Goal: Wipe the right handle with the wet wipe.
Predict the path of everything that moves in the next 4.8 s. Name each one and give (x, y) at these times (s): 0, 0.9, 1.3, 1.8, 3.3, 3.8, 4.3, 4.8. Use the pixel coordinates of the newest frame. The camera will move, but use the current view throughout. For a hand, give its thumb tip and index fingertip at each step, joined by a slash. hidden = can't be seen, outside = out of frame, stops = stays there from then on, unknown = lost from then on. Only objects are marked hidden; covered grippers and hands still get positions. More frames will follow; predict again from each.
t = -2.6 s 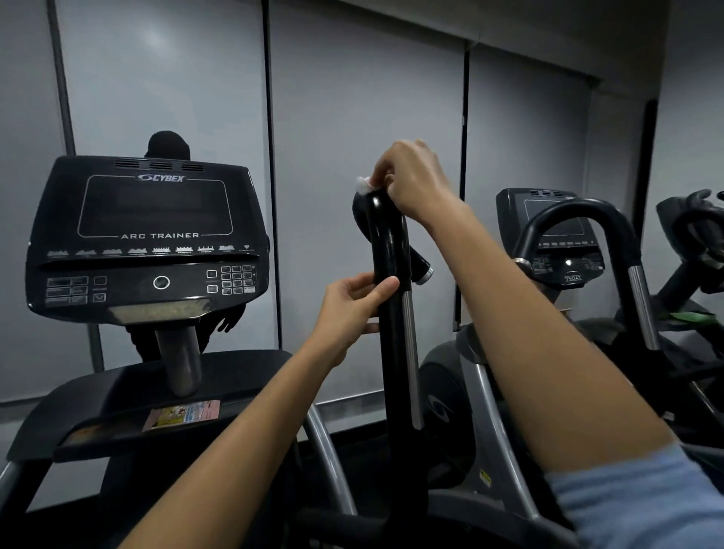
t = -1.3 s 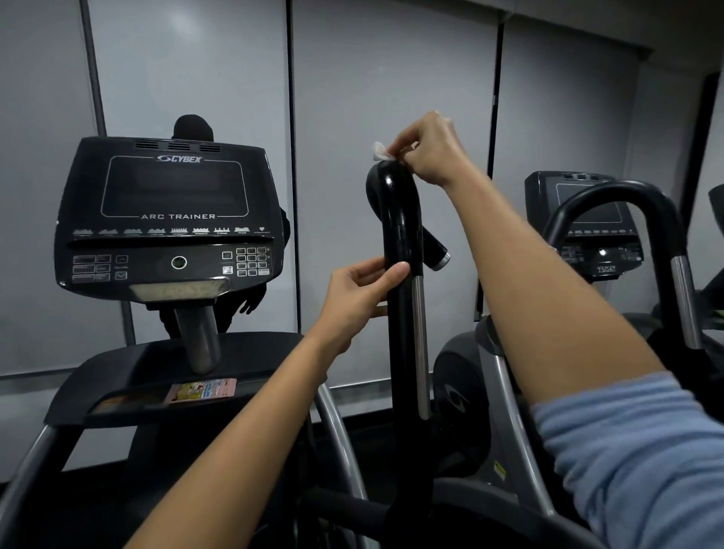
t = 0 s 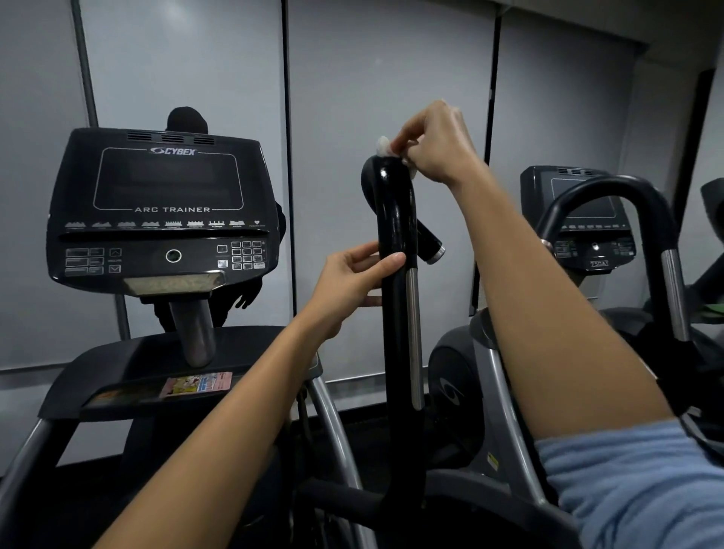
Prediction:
white wet wipe: (387, 148) (379, 146) (390, 147) hidden (431, 246) (430, 240) hidden hidden
right hand: (386, 137)/(391, 148) (389, 153)/(385, 155) (398, 164)/(393, 157) (416, 202)/(410, 217) (450, 275)/(428, 264) (441, 263)/(419, 252) (425, 223)/(403, 220) (429, 220)/(406, 222)

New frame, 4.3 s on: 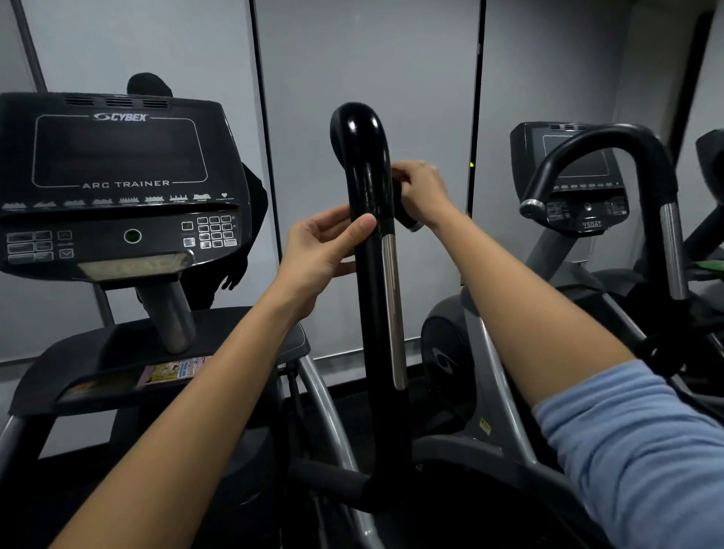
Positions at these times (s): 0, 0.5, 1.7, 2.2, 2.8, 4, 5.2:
white wet wipe: hidden hidden (426, 205) (428, 209) (410, 185) (426, 228) (411, 231)
right hand: (405, 185)/(381, 183) (410, 181)/(385, 185) (451, 220)/(424, 202) (451, 224)/(430, 199) (437, 205)/(409, 208) (431, 244)/(419, 235) (422, 227)/(419, 221)

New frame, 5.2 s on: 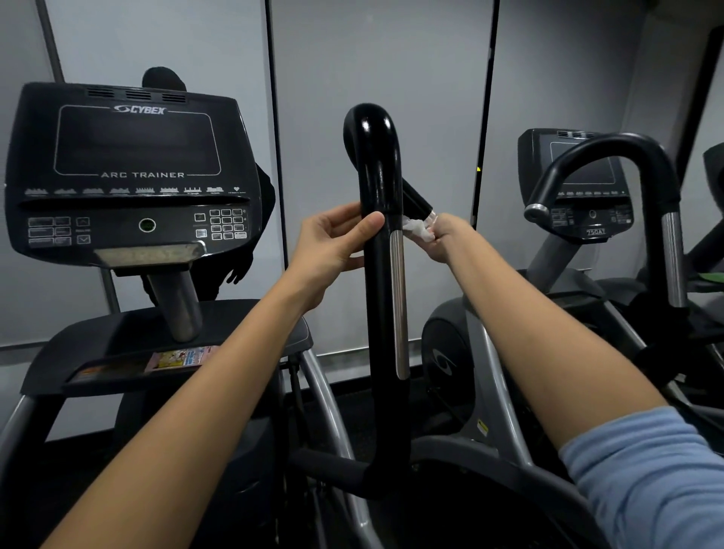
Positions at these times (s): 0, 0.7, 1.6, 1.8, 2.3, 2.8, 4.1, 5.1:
white wet wipe: (417, 230) (423, 208) (440, 230) (423, 194) (421, 198) (447, 222) (423, 218) (413, 146)
left hand: (380, 216)/(385, 203) (379, 216)/(384, 204) (394, 181)/(394, 194) (393, 181)/(393, 188) (392, 183)/(394, 190) (392, 185)/(394, 191) (390, 187)/(394, 189) (392, 191)/(389, 191)
right hand: (429, 227)/(426, 220) (439, 246)/(431, 205) (447, 251)/(436, 247) (455, 221)/(428, 199) (439, 201)/(420, 187) (468, 220)/(457, 214) (439, 221)/(428, 218) (434, 144)/(414, 139)

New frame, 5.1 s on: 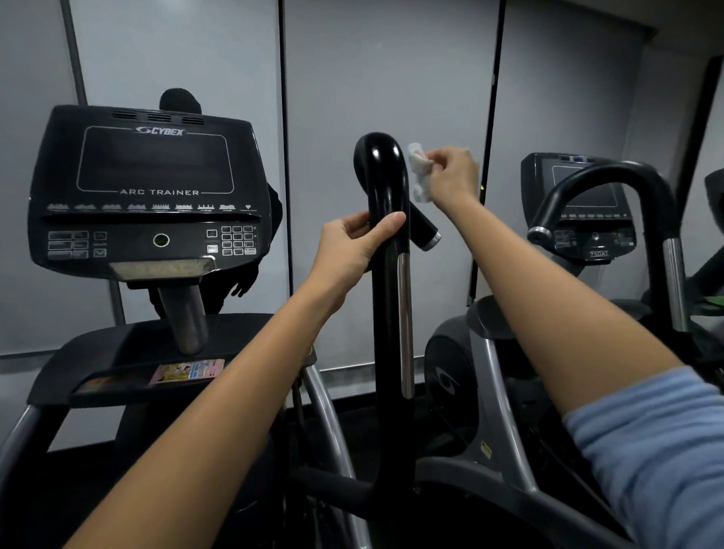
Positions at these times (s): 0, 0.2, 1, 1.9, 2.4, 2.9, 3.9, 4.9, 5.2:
white wet wipe: (420, 171) (413, 164) (385, 131) (348, 152) (352, 122) (353, 158) (387, 209) (368, 156) (358, 208)
left hand: (401, 215)/(398, 215) (400, 218)/(399, 212) (399, 221)/(401, 213) (412, 259)/(404, 245) (412, 260)/(403, 248) (409, 261)/(405, 248) (418, 304)/(397, 286) (412, 305)/(385, 275) (419, 305)/(393, 282)
right hand: (440, 170)/(421, 164) (413, 188)/(401, 194) (379, 141)/(381, 142) (350, 147)/(350, 137) (380, 108)/(377, 114) (390, 162)/(368, 147) (408, 187)/(406, 189) (399, 162)/(386, 162) (404, 232)/(392, 247)

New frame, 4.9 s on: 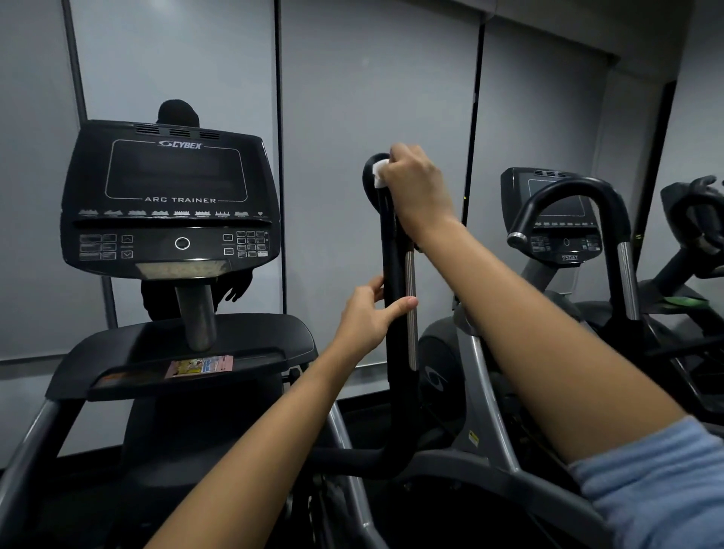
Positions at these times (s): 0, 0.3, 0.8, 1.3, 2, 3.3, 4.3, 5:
white wet wipe: (380, 173) (373, 215) (391, 203) (406, 192) (422, 224) (395, 299) (395, 331) (406, 365)
left hand: (417, 293)/(391, 271) (422, 293)/(398, 276) (416, 296)/(404, 279) (417, 294)/(400, 276) (417, 297)/(397, 275) (421, 402)/(407, 375) (402, 398)/(401, 382) (419, 403)/(409, 375)
right hand: (405, 179)/(394, 179) (410, 234)/(400, 247) (407, 211)/(393, 207) (429, 199)/(411, 191) (418, 228)/(413, 222) (405, 319)/(401, 312) (392, 360)/(397, 354) (422, 382)/(405, 354)

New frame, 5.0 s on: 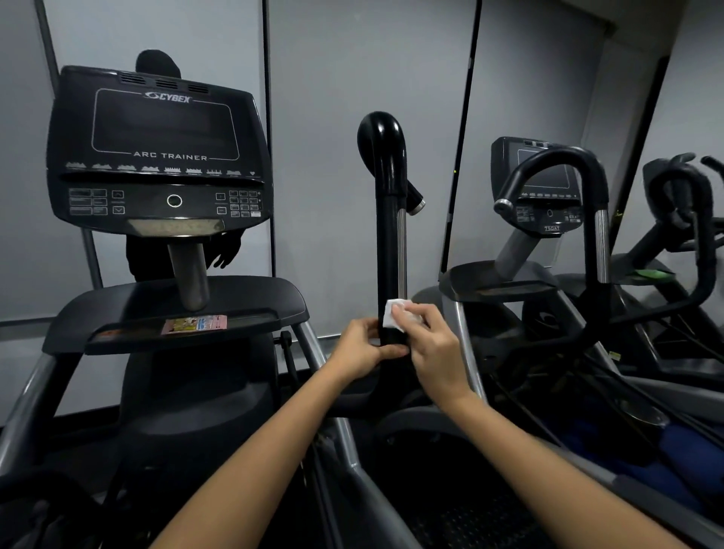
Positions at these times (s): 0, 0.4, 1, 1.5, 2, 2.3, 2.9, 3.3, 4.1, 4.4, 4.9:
white wet wipe: (396, 314) (394, 266) (409, 270) (410, 276) (411, 279) (408, 251) (406, 247) (390, 238) (384, 306) (385, 307) (373, 335)
left hand: (407, 348)/(398, 325) (406, 349)/(399, 327) (411, 349)/(398, 326) (404, 339)/(401, 326) (406, 340)/(400, 326) (406, 340)/(398, 326) (405, 343)/(399, 330) (403, 348)/(397, 334) (392, 353)/(390, 341) (396, 354)/(392, 340) (349, 327)/(351, 330)
right hand: (410, 328)/(395, 304) (411, 287)/(401, 257) (416, 283)/(403, 267) (414, 292)/(402, 297) (413, 291)/(400, 287) (414, 263)/(394, 253) (410, 251)/(400, 242) (405, 253)/(392, 229) (398, 335)/(382, 315) (401, 337)/(378, 317) (376, 337)/(376, 333)

